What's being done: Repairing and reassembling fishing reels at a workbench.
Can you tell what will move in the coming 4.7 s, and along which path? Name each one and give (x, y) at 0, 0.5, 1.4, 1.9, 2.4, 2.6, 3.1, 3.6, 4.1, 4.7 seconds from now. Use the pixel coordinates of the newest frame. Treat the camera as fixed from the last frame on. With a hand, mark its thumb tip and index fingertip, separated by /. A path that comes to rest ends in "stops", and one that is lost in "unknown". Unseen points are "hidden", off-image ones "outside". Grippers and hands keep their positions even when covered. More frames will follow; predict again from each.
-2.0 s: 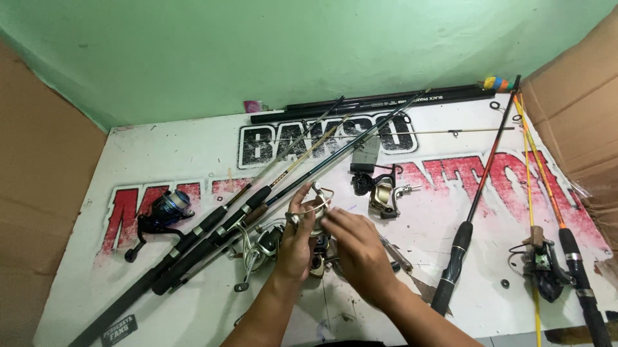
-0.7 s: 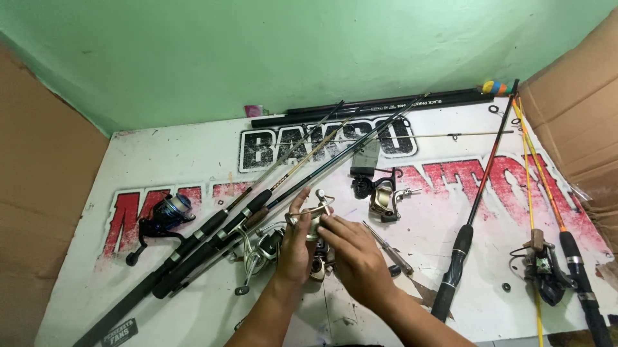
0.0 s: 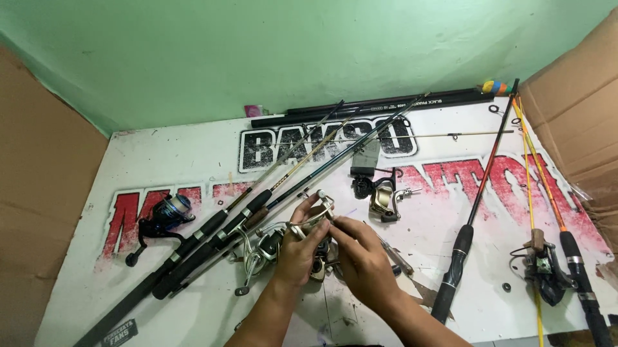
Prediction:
left hand: (326, 224)/(320, 195) (328, 224)/(318, 194) (317, 222)/(310, 193) (324, 230)/(314, 193) (306, 222)/(320, 195) (302, 222)/(321, 196) (302, 226)/(326, 200) (305, 223)/(329, 202) (300, 221)/(331, 203) (293, 221)/(328, 206)

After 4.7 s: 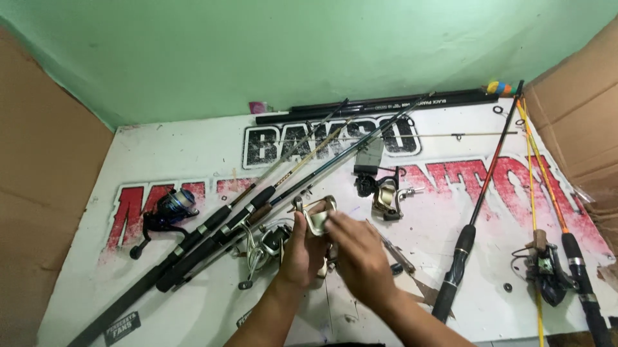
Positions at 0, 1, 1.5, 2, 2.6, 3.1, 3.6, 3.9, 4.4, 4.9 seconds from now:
left hand: (297, 217)/(331, 203) (299, 218)/(334, 204) (319, 219)/(330, 201) (319, 222)/(327, 202) (321, 224)/(323, 202) (319, 221)/(320, 197) stops

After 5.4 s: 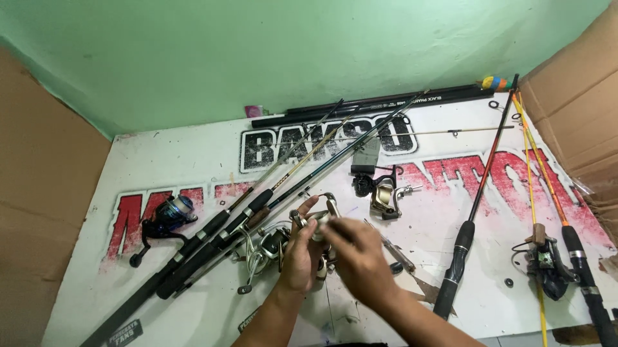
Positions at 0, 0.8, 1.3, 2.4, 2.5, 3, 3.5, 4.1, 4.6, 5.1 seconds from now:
right hand: (333, 236)/(324, 228) (329, 241)/(320, 229) (333, 240)/(324, 227) (337, 234)/(329, 220) (334, 237)/(327, 225) (333, 243)/(324, 228) (334, 241)/(323, 225) (339, 235)/(330, 215) (338, 237)/(328, 219) (339, 234)/(330, 220)

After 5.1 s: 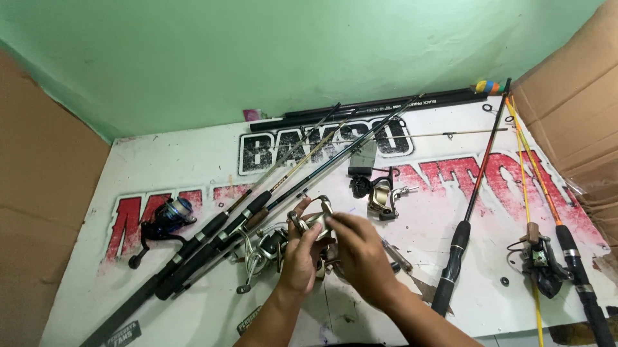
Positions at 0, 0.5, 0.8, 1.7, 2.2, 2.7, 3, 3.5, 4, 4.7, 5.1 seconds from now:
silver reel rotor with gold bail wire: (313, 223) (309, 222) (309, 222) (315, 230) (316, 245) (316, 244) (317, 242) (317, 238) (317, 238) (318, 225) (323, 222)
left hand: (317, 229)/(312, 199) (315, 233)/(310, 202) (316, 233)/(305, 198) (322, 245)/(312, 204) (319, 254)/(310, 215) (320, 256)/(310, 215) (321, 262)/(310, 214) (318, 261)/(309, 211) (319, 259)/(309, 213) (318, 244)/(316, 208) (316, 237)/(320, 199)
right hand: (337, 234)/(328, 221) (333, 240)/(322, 228) (338, 241)/(329, 224) (345, 245)/(335, 226) (343, 259)/(335, 241) (341, 257)/(333, 241) (342, 260)/(334, 240) (342, 256)/(335, 236) (343, 257)/(333, 239) (333, 254)/(324, 240) (345, 244)/(337, 224)

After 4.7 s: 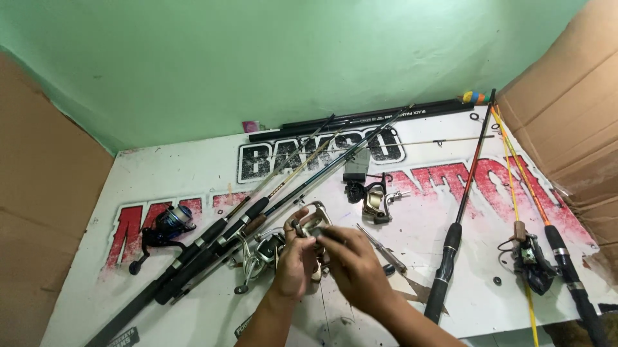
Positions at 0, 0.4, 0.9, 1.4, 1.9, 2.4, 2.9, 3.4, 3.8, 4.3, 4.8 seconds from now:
silver reel rotor with gold bail wire: (312, 225) (316, 221) (318, 213) (315, 215) (314, 215) (314, 216) (314, 217) stops
left hand: (313, 242)/(310, 208) (310, 235)/(314, 199) (305, 217)/(320, 196) (305, 217)/(319, 198) (310, 221)/(315, 197) (310, 221)/(316, 200) (317, 224)/(312, 197) (318, 223)/(314, 199) (315, 228)/(305, 197) (318, 228)/(307, 197) (315, 225)/(309, 200)
right hand: (326, 251)/(318, 237) (337, 241)/(330, 221) (339, 230)/(330, 212) (333, 229)/(325, 216) (331, 233)/(322, 221) (330, 234)/(322, 222) (331, 237)/(324, 225) (330, 242)/(322, 220) (335, 236)/(328, 216) (339, 232)/(331, 217) (333, 240)/(326, 224)

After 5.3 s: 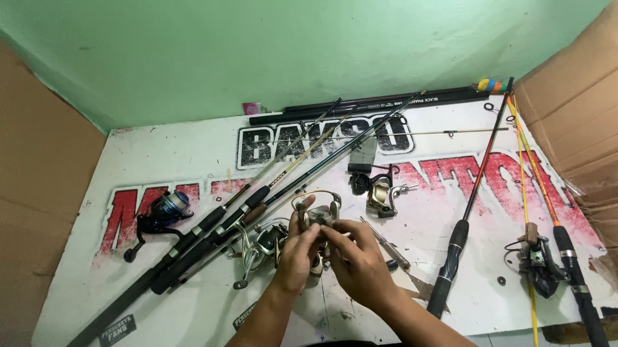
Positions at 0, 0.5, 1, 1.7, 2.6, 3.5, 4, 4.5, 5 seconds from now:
silver reel rotor with gold bail wire: (318, 214) (318, 215) (316, 215) (320, 219) (317, 218) (314, 239) stops
small dark scrubbing pad: hidden hidden hidden hidden hidden hidden (355, 217) (332, 241) (358, 222)
left hand: (316, 228)/(315, 196) (315, 229)/(317, 199) (314, 228)/(316, 208) (326, 240)/(320, 215) (315, 227)/(314, 210) (312, 245)/(310, 221) (309, 248)/(303, 217) (327, 258)/(311, 225) (312, 253)/(310, 225)
right hand: (329, 247)/(323, 228) (329, 243)/(320, 228) (329, 236)/(320, 227) (333, 240)/(328, 220) (330, 239)/(322, 228) (343, 250)/(327, 234) (365, 235)/(352, 219) (348, 253)/(333, 236) (371, 244)/(359, 226)

